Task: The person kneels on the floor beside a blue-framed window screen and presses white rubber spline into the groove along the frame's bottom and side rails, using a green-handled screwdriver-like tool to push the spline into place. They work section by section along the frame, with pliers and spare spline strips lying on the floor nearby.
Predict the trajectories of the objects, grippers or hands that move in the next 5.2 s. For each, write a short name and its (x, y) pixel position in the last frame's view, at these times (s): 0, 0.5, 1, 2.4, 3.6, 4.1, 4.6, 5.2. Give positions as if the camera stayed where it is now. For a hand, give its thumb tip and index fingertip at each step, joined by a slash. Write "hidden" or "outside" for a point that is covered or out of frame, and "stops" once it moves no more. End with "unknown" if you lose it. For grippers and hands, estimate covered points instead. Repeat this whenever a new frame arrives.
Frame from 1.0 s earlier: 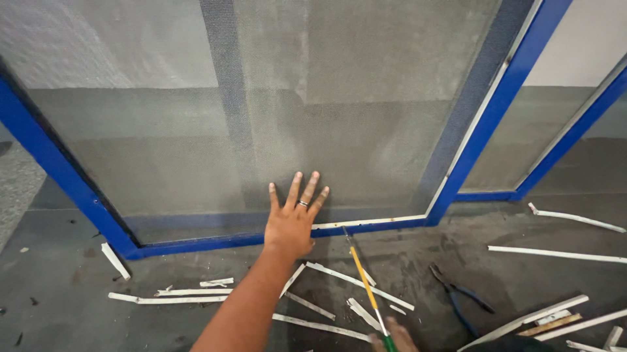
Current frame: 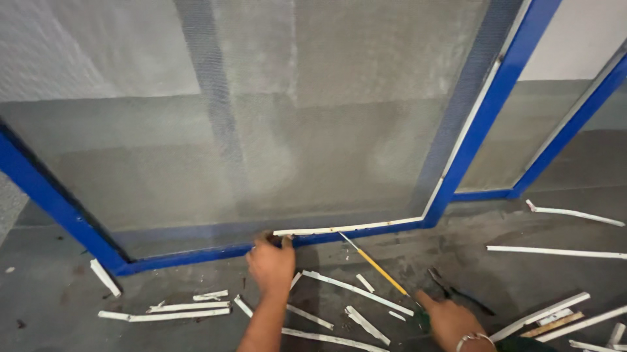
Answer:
green-handled screwdriver with yellow shaft: (387, 277) (396, 277) (420, 270) (415, 270) (290, 248) (293, 246) (296, 247) (297, 244)
white spline strip: (309, 231) (344, 207) (357, 187) (312, 291) stops
left hand: (287, 237)/(268, 235) (324, 199)/(314, 187) (370, 194)/(359, 191) (359, 305)/(348, 291) (249, 266)/(239, 252) (247, 259)/(243, 244) (254, 258)/(248, 248) (258, 254)/(253, 246)
right hand: (437, 318)/(417, 295) (428, 316)/(419, 300) (444, 289)/(449, 289) (407, 268)/(387, 265) (451, 243)/(442, 243) (431, 226)/(446, 218) (432, 233)/(446, 219) (430, 235)/(446, 219)

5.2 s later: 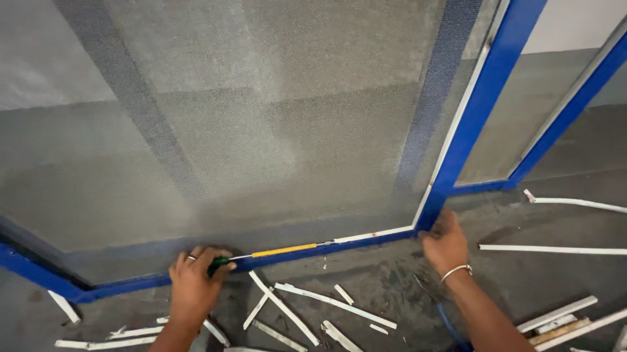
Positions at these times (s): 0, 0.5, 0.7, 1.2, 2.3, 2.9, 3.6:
green-handled screwdriver with yellow shaft: (276, 251) (313, 207) (326, 208) (365, 213) (287, 285) (287, 281) (287, 278)
short white spline strip: (373, 235) (373, 235) (373, 235) (404, 231) (381, 228) (376, 227) (442, 221)
left hand: (233, 265)/(227, 257) (279, 202)/(291, 192) (393, 165)/(396, 162) (341, 191)/(341, 186) (226, 289)/(239, 266) (232, 282)/(238, 264) (230, 281)/(234, 263)
right hand: (422, 233)/(439, 213) (421, 232)/(441, 214) (415, 228)/(432, 212) (354, 238)/(367, 227) (371, 224)/(379, 230) (364, 233)/(378, 236) (463, 209)/(465, 201)

